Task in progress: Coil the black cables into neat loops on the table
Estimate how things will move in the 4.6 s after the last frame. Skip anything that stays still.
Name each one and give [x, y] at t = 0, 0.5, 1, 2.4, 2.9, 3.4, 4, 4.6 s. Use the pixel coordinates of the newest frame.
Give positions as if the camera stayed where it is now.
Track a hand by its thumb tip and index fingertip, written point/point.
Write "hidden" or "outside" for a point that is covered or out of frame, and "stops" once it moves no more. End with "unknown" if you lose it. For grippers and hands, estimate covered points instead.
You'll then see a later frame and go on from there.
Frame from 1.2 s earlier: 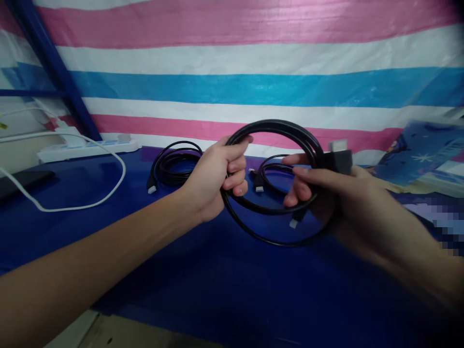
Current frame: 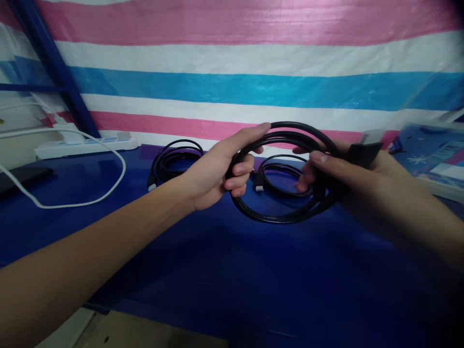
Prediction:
black HDMI cable: [284, 172] [287, 191] [295, 165] [301, 171] stops
black HDMI cable: [176, 160] [176, 160] [176, 160] [189, 160] [195, 146] [208, 119] [273, 135] [271, 128]
left hand: [270, 121]/[263, 154] [275, 129]/[265, 168] [272, 154]/[271, 157] [207, 161]/[200, 151] unknown
right hand: [306, 152]/[304, 175] [313, 162]/[322, 195] [304, 153]/[318, 146] [301, 160]/[292, 159] [299, 160]/[290, 161] [245, 255]/[220, 225] [240, 239]/[230, 236] [311, 156]/[302, 149]

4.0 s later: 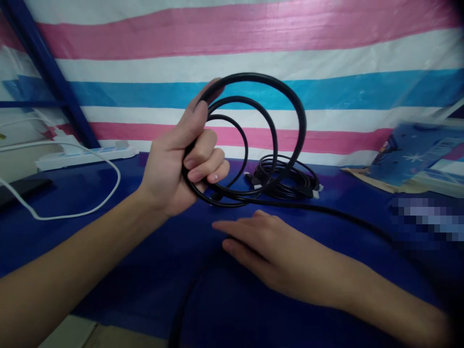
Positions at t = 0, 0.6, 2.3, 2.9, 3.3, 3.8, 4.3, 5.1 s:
black HDMI cable: [246, 145] [244, 137] hidden [230, 161] [224, 173] [225, 213] [246, 207] [255, 214]
left hand: [207, 109]/[236, 89] [179, 100]/[208, 88] [211, 114]/[239, 114] [197, 117]/[225, 113] [247, 154]/[248, 141] [238, 171]/[253, 115] [235, 172]/[242, 162] [266, 172]/[282, 175]
right hand: [227, 247]/[219, 243] [294, 161]/[287, 154] [337, 132]/[308, 143] [252, 243]/[231, 189] [278, 161]/[264, 157] [260, 182]/[270, 195] [264, 180]/[256, 162] [293, 154]/[278, 156]

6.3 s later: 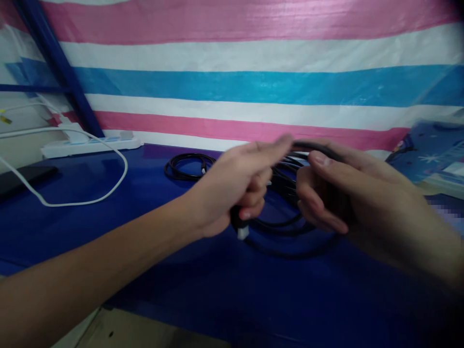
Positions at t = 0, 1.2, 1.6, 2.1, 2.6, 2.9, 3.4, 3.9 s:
black HDMI cable: [291, 200] [316, 154] [274, 215] [279, 176] [278, 199] [280, 214] [274, 214] [270, 203]
left hand: [294, 135]/[269, 166] [285, 139]/[307, 142] [324, 178]/[291, 206] [271, 126]/[263, 163] [279, 166]/[251, 165] [280, 189]/[269, 184] [267, 177]/[264, 174] [258, 167]/[255, 160]

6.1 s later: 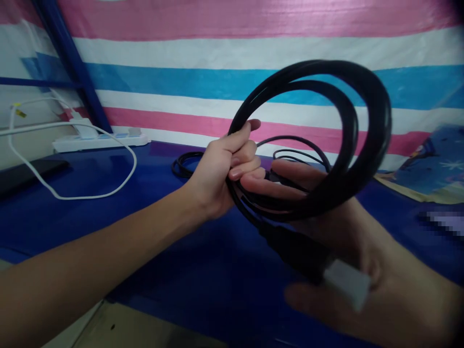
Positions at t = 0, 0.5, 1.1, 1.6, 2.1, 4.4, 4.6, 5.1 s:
black HDMI cable: hidden hidden [327, 197] hidden hidden [339, 171] [351, 171] [351, 171]
black HDMI cable: [188, 165] [188, 165] [188, 165] [188, 165] [188, 165] [188, 165] [188, 165] [218, 164]
left hand: [252, 123]/[262, 128] [272, 160]/[274, 166] [278, 189]/[283, 172] [365, 198]/[302, 209] [301, 130]/[292, 132] [315, 147]/[303, 146] [312, 151]/[304, 141] [219, 176]/[206, 176]

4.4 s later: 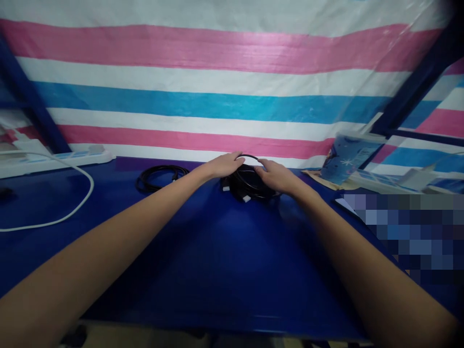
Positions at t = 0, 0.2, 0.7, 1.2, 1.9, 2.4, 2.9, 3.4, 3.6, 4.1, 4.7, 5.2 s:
black HDMI cable: [162, 179] [162, 179] [168, 179] [171, 194] [181, 194] [189, 181] [187, 220] [180, 204] [179, 210] [190, 221] [196, 219] [199, 226]
left hand: [246, 158]/[244, 156] [240, 162]/[241, 153] [173, 188]/[164, 189] [188, 183]/[175, 189] [197, 176]/[195, 177] [181, 148]/[187, 146] [193, 170]/[196, 178] [175, 163]/[194, 149] [169, 145]/[185, 157] [201, 188]/[211, 157] [197, 179]/[185, 176] [195, 180]/[213, 161]
right hand: [253, 166]/[253, 162] [249, 160]/[250, 151] [216, 169]/[214, 161] [201, 194]/[195, 172] [209, 192]/[210, 194] [221, 146]/[222, 169] [203, 169]/[211, 188] [192, 211]/[205, 190] [197, 205]/[200, 190] [211, 179]/[211, 165] [187, 197]/[191, 184] [183, 189]/[206, 201]

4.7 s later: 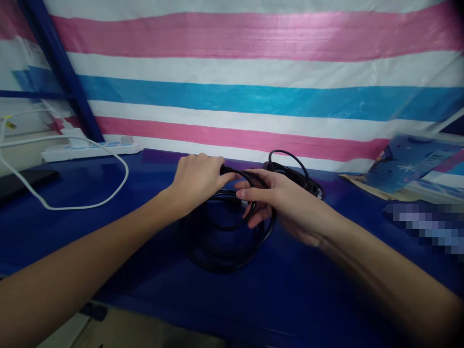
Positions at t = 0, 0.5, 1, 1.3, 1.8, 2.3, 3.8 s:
black HDMI cable: [228, 217] [241, 226] [260, 177] [251, 196] [246, 176] [250, 164] [298, 144]
left hand: [236, 174]/[219, 170] [240, 174]/[260, 154] [255, 158]/[255, 156] [258, 149]/[239, 170] [230, 127]/[202, 151] [222, 128]/[211, 158] [236, 157]/[239, 132]
right hand: [233, 192]/[232, 179] [241, 182]/[268, 199] [271, 151]/[268, 161] [256, 174]/[251, 181] [241, 226]/[221, 204] [218, 205]/[209, 180] [377, 85]/[357, 141]

